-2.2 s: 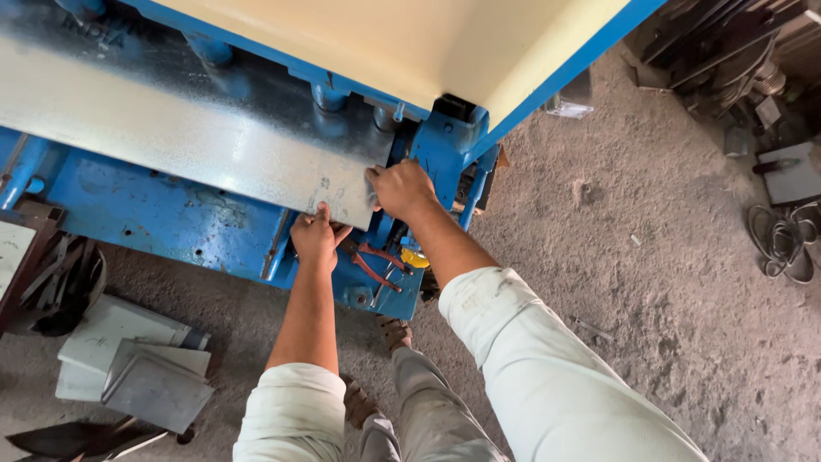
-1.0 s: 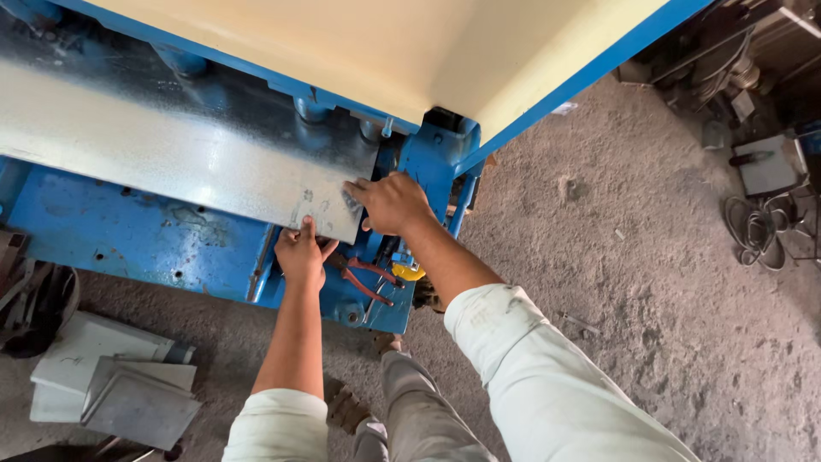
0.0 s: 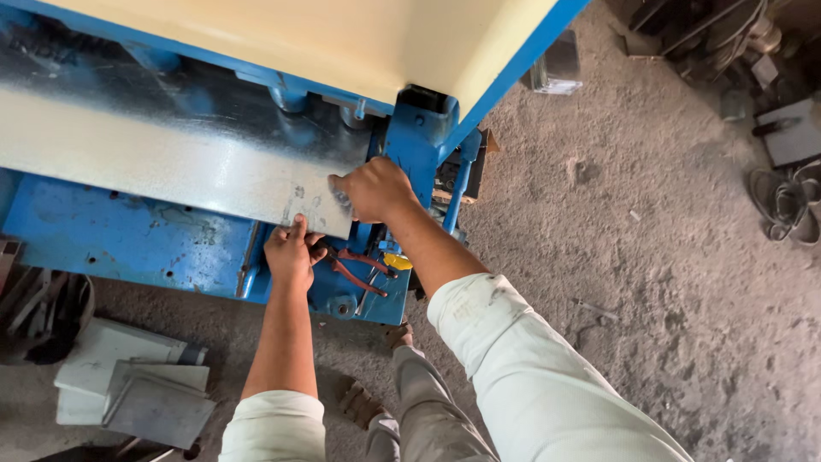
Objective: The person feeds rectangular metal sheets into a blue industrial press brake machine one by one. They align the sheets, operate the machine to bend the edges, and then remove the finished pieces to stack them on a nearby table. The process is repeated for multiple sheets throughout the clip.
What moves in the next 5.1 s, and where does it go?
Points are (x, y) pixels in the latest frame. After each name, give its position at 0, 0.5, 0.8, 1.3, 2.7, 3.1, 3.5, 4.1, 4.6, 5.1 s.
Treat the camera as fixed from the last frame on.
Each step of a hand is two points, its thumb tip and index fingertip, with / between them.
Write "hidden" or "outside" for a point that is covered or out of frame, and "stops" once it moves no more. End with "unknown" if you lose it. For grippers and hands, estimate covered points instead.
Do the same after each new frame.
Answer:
long galvanized metal sheet with AM/NS INDIA stamp: (173, 139) (128, 139) (109, 133) (116, 133) (120, 136) (115, 134) (108, 133) (14, 183) outside hidden
left hand: (299, 214)/(301, 227) (306, 215)/(307, 227) (307, 215)/(311, 227) (304, 215)/(307, 226) (306, 215)/(310, 223) (308, 215)/(313, 224) (309, 216)/(313, 226) (311, 237)/(312, 243) (231, 396)/(228, 387) outside
right hand: (359, 214)/(333, 182) (357, 220)/(344, 174) (357, 222)/(348, 169) (356, 217)/(371, 193) (349, 231)/(370, 200) (349, 229)/(371, 200) (348, 231)/(369, 199) (340, 239)/(357, 201) (318, 197)/(334, 181) outside

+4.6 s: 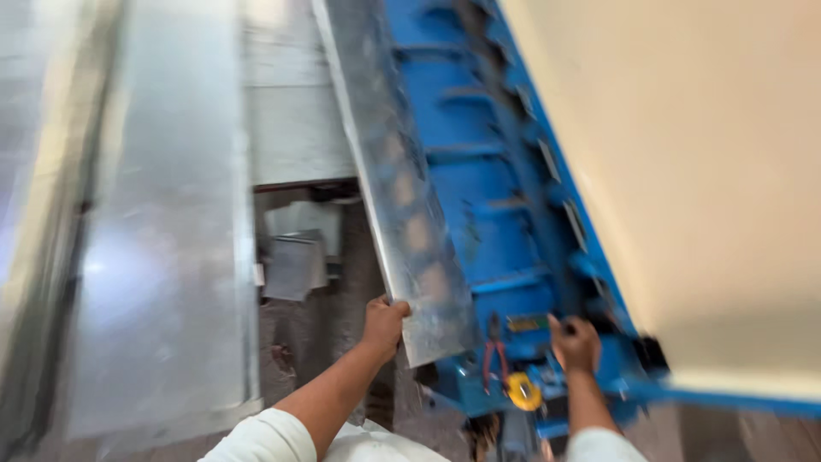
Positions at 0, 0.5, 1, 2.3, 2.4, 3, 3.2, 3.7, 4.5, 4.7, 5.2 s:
long galvanized metal sheet with AM/NS INDIA stamp: (391, 180) (47, 137) outside outside outside outside outside outside outside outside hidden
long galvanized metal sheet: (173, 218) (173, 218) (173, 218) (173, 218) (173, 218) (173, 218) (173, 218) (174, 129) (134, 96) (151, 72) (324, 95)
left hand: (409, 308)/(412, 303) (89, 256)/(101, 252) outside outside outside outside (122, 284)/(142, 290) (128, 302)/(146, 315) (79, 298)/(97, 305) (96, 279)/(122, 281) (314, 274)/(333, 282)
right hand: (549, 314)/(564, 321) (288, 206)/(299, 220) (5, 199)/(0, 208) outside outside (42, 322)/(73, 315) (122, 333)/(146, 326) (185, 293)/(200, 289) (233, 221)/(235, 221) (279, 206)/(280, 205) (365, 238)/(370, 235)

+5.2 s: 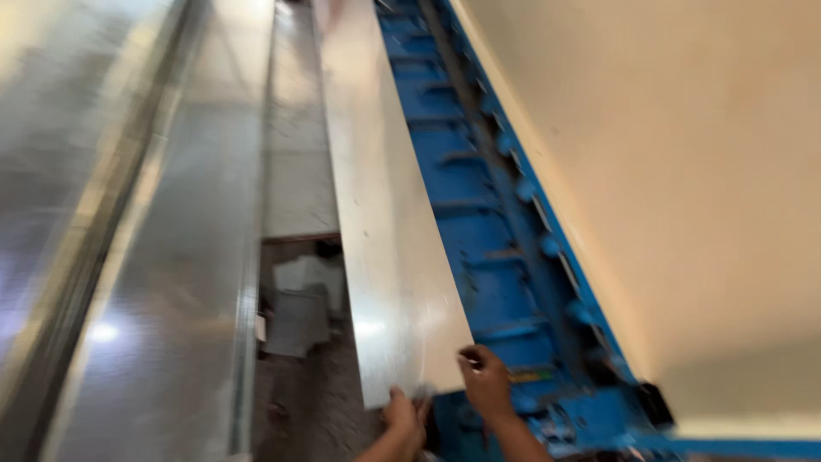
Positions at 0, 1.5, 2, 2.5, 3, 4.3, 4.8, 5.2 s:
long galvanized metal sheet: (385, 205) (476, 203) (496, 215) (524, 268) (523, 255) (485, 191) (482, 193) (490, 192)
left hand: (391, 386)/(407, 390) (451, 357)/(446, 369) (478, 349)/(473, 357) (472, 352)/(473, 360) (478, 357)/(478, 365) (482, 364)/(481, 371) stops
right hand: (459, 355)/(461, 350) (455, 360)/(469, 337) (479, 352)/(500, 328) (471, 368)/(504, 341) (471, 370)/(502, 343) (480, 364)/(491, 340) stops

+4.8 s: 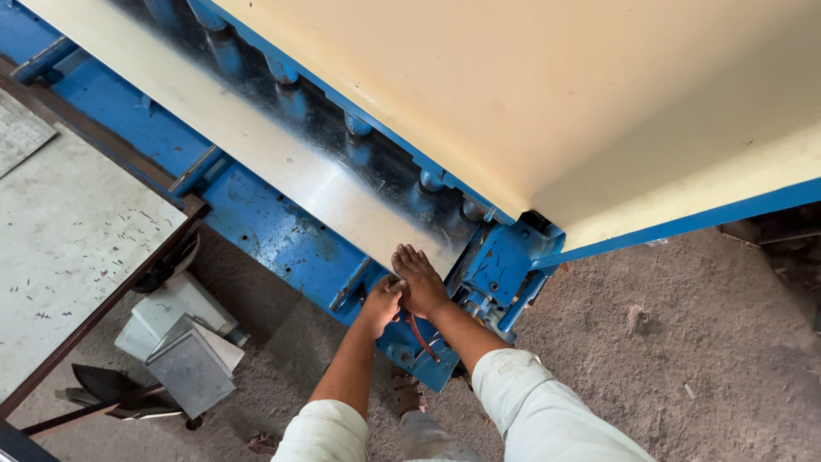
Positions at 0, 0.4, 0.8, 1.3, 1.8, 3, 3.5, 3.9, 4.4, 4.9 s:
long galvanized metal sheet: (257, 135) (262, 127) (267, 128) (320, 155) (332, 162) (246, 156) (193, 295) outside outside outside
left hand: (404, 282)/(406, 285) (404, 283)/(406, 286) (402, 284)/(403, 287) (399, 283)/(401, 287) (401, 283)/(401, 290) (403, 288)/(403, 289) (327, 423)/(318, 399) outside outside unknown
right hand: (403, 283)/(395, 254) (400, 286)/(395, 254) (398, 285)/(394, 254) (397, 283)/(395, 252) (398, 292)/(396, 254) (418, 311)/(408, 285) (400, 299)/(396, 279) (237, 375)/(240, 391) outside outside

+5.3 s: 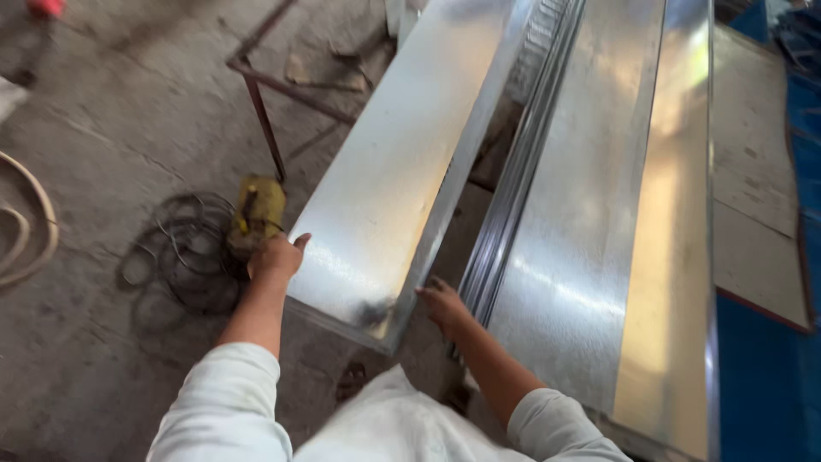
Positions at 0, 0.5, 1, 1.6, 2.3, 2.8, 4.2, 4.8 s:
long galvanized metal sheet: (398, 160) (393, 192) (359, 195) (337, 112) (337, 112) (337, 112) hidden hidden
long galvanized metal sheet: (670, 231) (670, 231) (670, 231) (643, 263) (698, 230) (709, 223) (802, 247) outside
left hand: (307, 235)/(284, 244) (322, 286)/(287, 287) (321, 278)/(294, 261) (592, 398)/(583, 395) (585, 350)/(575, 347) (571, 342)/(571, 322) (709, 373)/(715, 400) (722, 393)/(705, 387)
right hand: (416, 291)/(432, 282) (462, 357)/(458, 347) (479, 387)/(476, 378) (532, 377)/(543, 378) (562, 382)/(572, 379) (582, 379)/(583, 377) outside outside

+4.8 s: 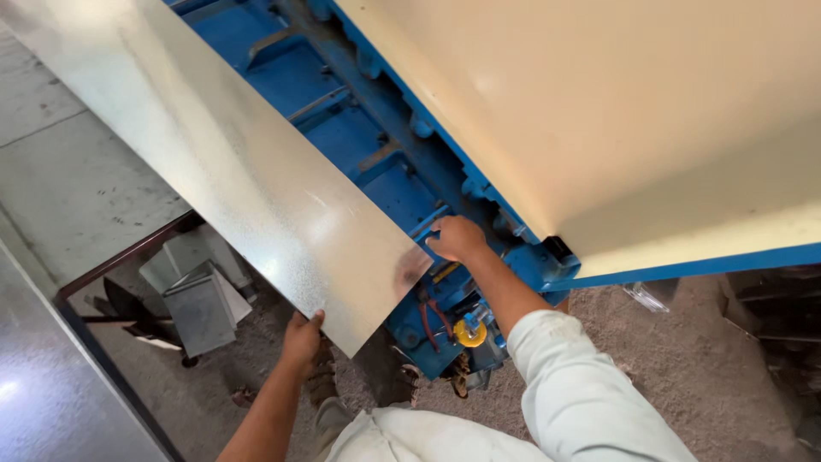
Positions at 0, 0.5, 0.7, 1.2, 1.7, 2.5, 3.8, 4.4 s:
long galvanized metal sheet: (218, 148) (292, 119) (309, 124) (357, 125) (369, 128) (384, 127) (378, 122) (360, 117)
left hand: (320, 309)/(321, 304) (389, 269)/(374, 264) (393, 278)/(377, 277) (413, 255)/(397, 257) (431, 243)/(421, 250) (433, 248)/(429, 258) (419, 252)/(416, 260) (419, 253)/(417, 263)
right hand: (430, 244)/(437, 229) (470, 286)/(470, 280) (470, 277)/(471, 271) (470, 276)/(472, 275) (465, 280)/(468, 278) (463, 281)/(466, 280) (464, 276)/(472, 272) (464, 273)/(471, 273)

